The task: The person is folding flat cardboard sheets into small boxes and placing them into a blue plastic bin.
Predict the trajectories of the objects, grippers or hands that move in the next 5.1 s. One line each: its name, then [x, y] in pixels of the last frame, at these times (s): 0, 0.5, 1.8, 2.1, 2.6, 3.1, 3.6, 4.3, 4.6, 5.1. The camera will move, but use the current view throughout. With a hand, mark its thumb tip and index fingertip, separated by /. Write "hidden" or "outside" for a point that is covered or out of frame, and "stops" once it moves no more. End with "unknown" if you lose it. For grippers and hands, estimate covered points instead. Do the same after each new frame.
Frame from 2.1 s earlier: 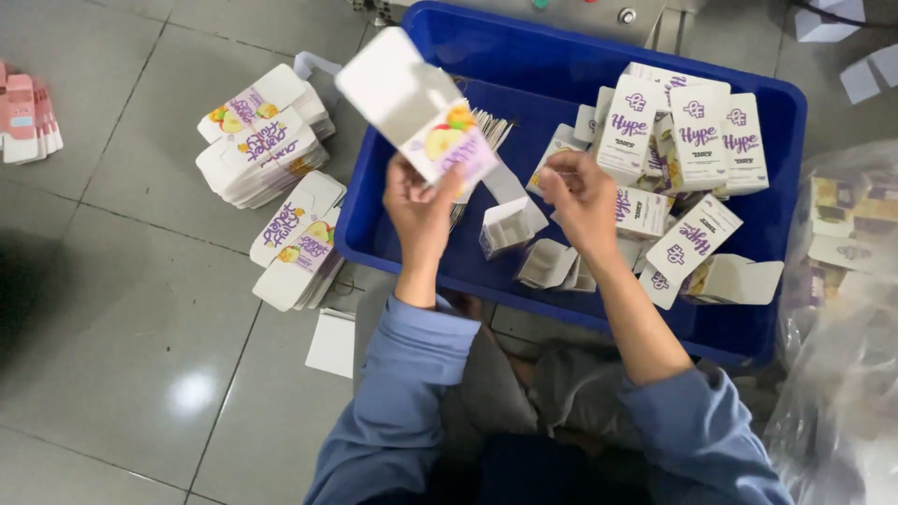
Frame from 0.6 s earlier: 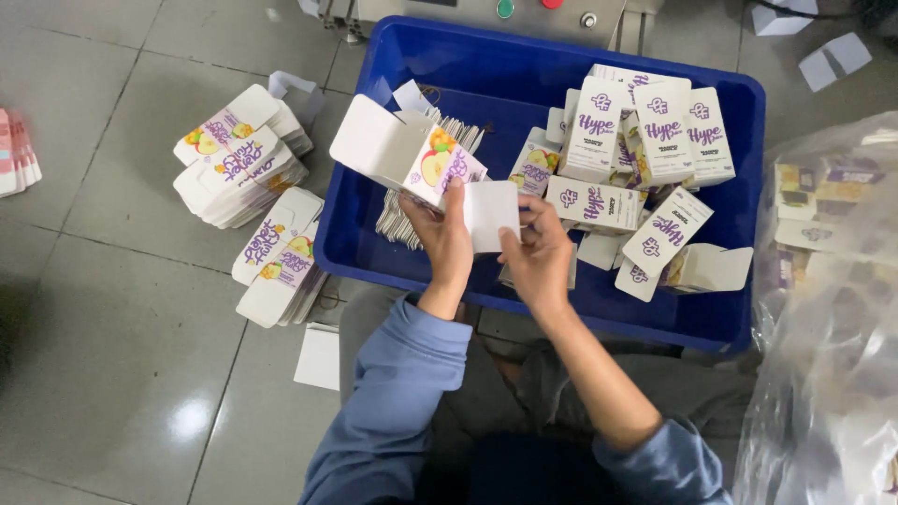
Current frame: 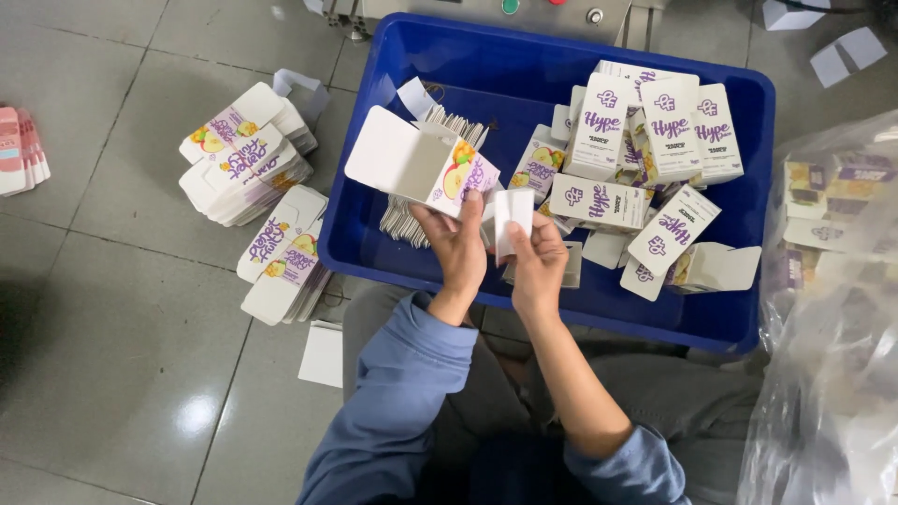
white and purple fruit-print carton: [438, 170] [427, 169] [511, 210] [510, 209] [521, 213] [562, 250] [564, 256] [557, 267] [568, 259] [601, 257]
white cardboard insert: [514, 222] [486, 242] hidden hidden [520, 224] hidden hidden hidden hidden hidden
left hand: [485, 188]/[432, 172] [476, 187]/[421, 181] [522, 218]/[489, 191] [520, 218]/[491, 191] [522, 227]/[505, 186] [543, 287]/[550, 245] [541, 267]/[544, 256] [539, 272]/[545, 266] [547, 275]/[559, 239] [567, 293]/[556, 207]
right hand: [515, 225]/[519, 214] [469, 273]/[491, 237] [534, 220]/[534, 236] [519, 222]/[519, 240] [599, 221]/[591, 201] [577, 289]/[567, 269] [556, 317]/[576, 332] [562, 323]/[546, 317] [572, 322]/[553, 285] [628, 258]/[644, 225]

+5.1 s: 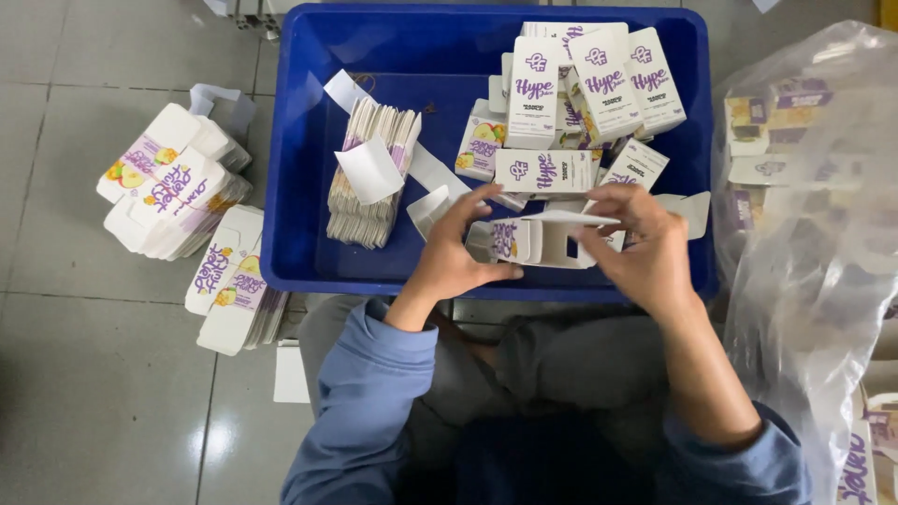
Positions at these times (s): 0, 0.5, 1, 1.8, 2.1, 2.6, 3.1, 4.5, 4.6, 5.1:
white and purple fruit-print carton: [544, 240] [571, 237] [567, 254] [540, 256] stops
white and purple fruit-print carton: [685, 215] [685, 215] [685, 215] [636, 182] [465, 205] [246, 182] [244, 175] [368, 176] [386, 182] [413, 190]
white cardboard insert: [369, 171] [369, 171] [369, 171] [369, 171] [369, 171] [372, 168] [367, 157] [488, 178] [468, 210] hidden
left hand: [525, 277]/[500, 189] [476, 209]/[455, 178] [475, 208]/[454, 178] [488, 229]/[467, 182] [470, 235]/[445, 179] [310, 174]/[263, 171] [306, 171]/[255, 169] [402, 170]/[342, 164] [408, 178]/[354, 167] [426, 190]/[384, 181]
right hand: [580, 232]/[591, 196] [598, 249]/[608, 234] [600, 244]/[615, 221] [684, 172]/[668, 165] [488, 185]/[477, 155] [395, 177]/[410, 167] [397, 143]/[399, 135] [504, 192]/[507, 157] [492, 208]/[462, 201] [440, 222]/[397, 205]

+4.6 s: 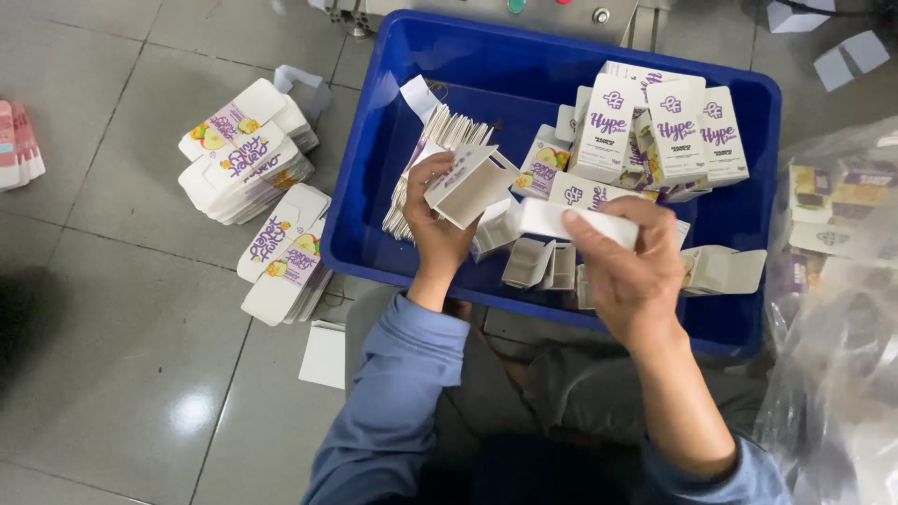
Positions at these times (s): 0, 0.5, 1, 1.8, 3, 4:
white and purple fruit-print carton: [470, 188] [496, 200] [483, 204] [494, 203] [621, 293] [621, 293]
white and purple fruit-print carton: [664, 255] [664, 255] [664, 255] [664, 255] [664, 255] [556, 231]
left hand: [492, 187]/[448, 169] [510, 202]/[477, 186] [512, 208]/[465, 192] [507, 209]/[465, 179] [519, 200]/[504, 169] [543, 276]/[527, 185]
right hand: [582, 227]/[562, 216] [529, 233]/[495, 209] [495, 219]/[477, 220] [479, 234]/[496, 240] [671, 292]/[664, 280] [603, 200]/[606, 194]

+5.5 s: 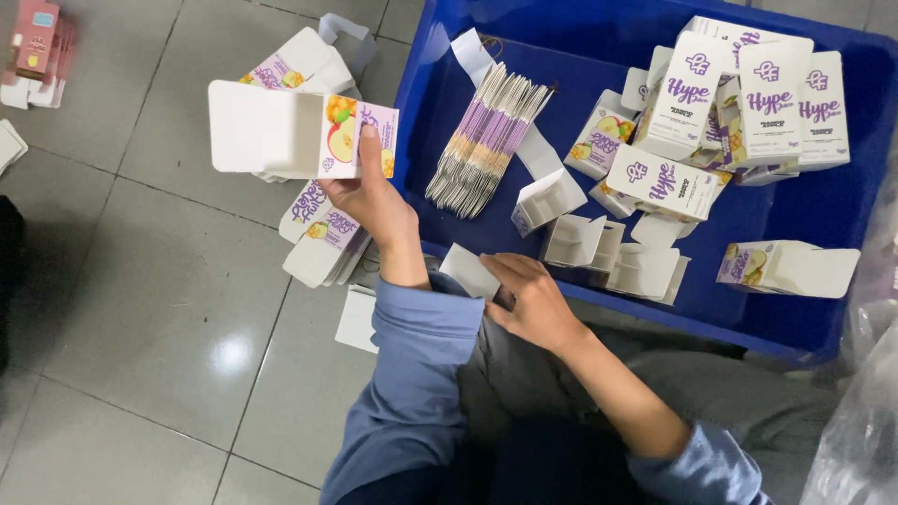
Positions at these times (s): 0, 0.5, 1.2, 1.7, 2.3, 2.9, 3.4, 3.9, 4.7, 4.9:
white and purple fruit-print carton: [323, 135] [450, 133] [527, 167] [520, 156] [522, 162] [804, 215] [703, 274] [683, 283] stops
white and purple fruit-print carton: [783, 268] [783, 268] [783, 268] [783, 268] [783, 268] [783, 268] [783, 268] [804, 262] [470, 109] [612, 177]
white cardboard insert: [470, 272] [498, 268] [536, 187] hidden hidden hidden hidden hidden hidden hidden
left hand: [373, 129]/[334, 136] [482, 148]/[438, 109] [530, 172]/[511, 134] [529, 170]/[508, 133] [533, 163]/[505, 125] [541, 166]/[503, 113] [547, 163]/[528, 123] [551, 164]/[530, 127] [514, 143]/[468, 102] [589, 225]/[577, 166]
right hand: [486, 304]/[481, 258] [528, 263]/[512, 251] [568, 168]/[542, 182] [522, 173]/[499, 176] [518, 172]/[514, 184] [793, 261]/[794, 220] [714, 303]/[695, 275] [835, 279]/[856, 264] [582, 145]/[591, 93] [601, 219]/[662, 139]

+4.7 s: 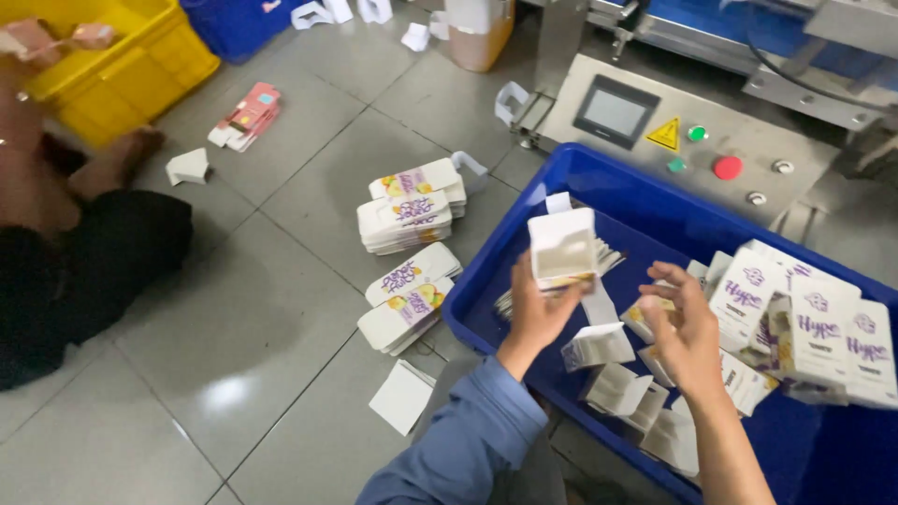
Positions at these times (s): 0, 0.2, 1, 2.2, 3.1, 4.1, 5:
white and purple fruit-print carton: [563, 252] [663, 339] [764, 466] outside stops
small bunch of white cardboard inserts: hidden hidden [393, 368] [550, 497] [479, 424] [473, 391] [459, 414]
left hand: [587, 287]/[558, 247] [636, 374]/[635, 321] [385, 377]/[384, 356] outside/[581, 486] [472, 413]/[478, 388] [445, 381]/[437, 383] [460, 403]/[459, 402]
right hand: [645, 305]/[657, 270] [646, 373]/[709, 322] [736, 479]/[786, 476] outside/[594, 447] [497, 410]/[489, 396] [477, 413]/[516, 370] [483, 408]/[487, 415]

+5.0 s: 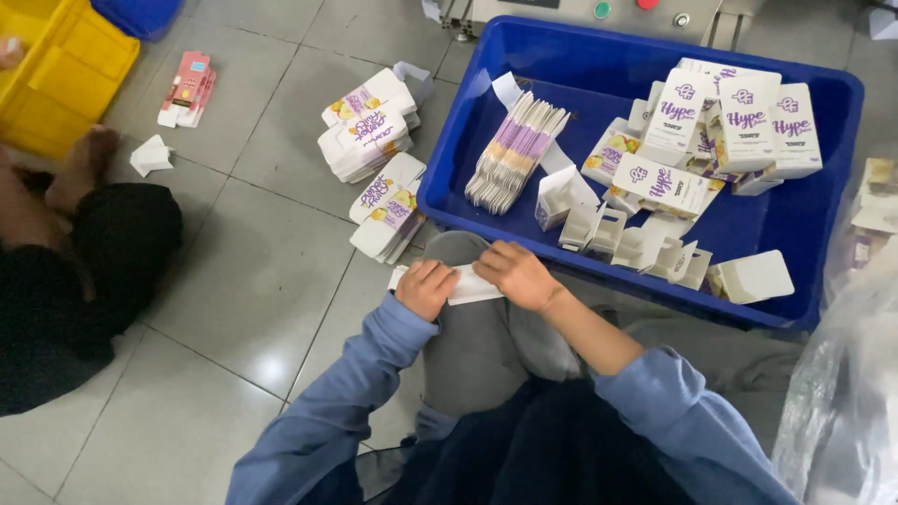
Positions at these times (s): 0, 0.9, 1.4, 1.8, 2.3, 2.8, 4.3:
white and purple fruit-print carton: [748, 278] [748, 278] [746, 280] [599, 166] [431, 146] [451, 135] [620, 263]
small bunch of white cardboard inserts: [460, 283] [529, 156] [524, 147] stops
white cardboard insert: hidden hidden hidden hidden hidden [523, 144] [623, 283]
left hand: [460, 274]/[459, 274] [503, 163]/[506, 153] [602, 211]/[606, 201] [611, 203]/[587, 145] [469, 149]/[415, 155] [493, 147]/[425, 138] [607, 254]/[591, 234]
right hand: [479, 269]/[484, 274] [668, 325]/[665, 301] [784, 264]/[782, 250] [604, 165]/[613, 129] [555, 149]/[546, 156] [539, 151]/[551, 145] [637, 282]/[643, 284]

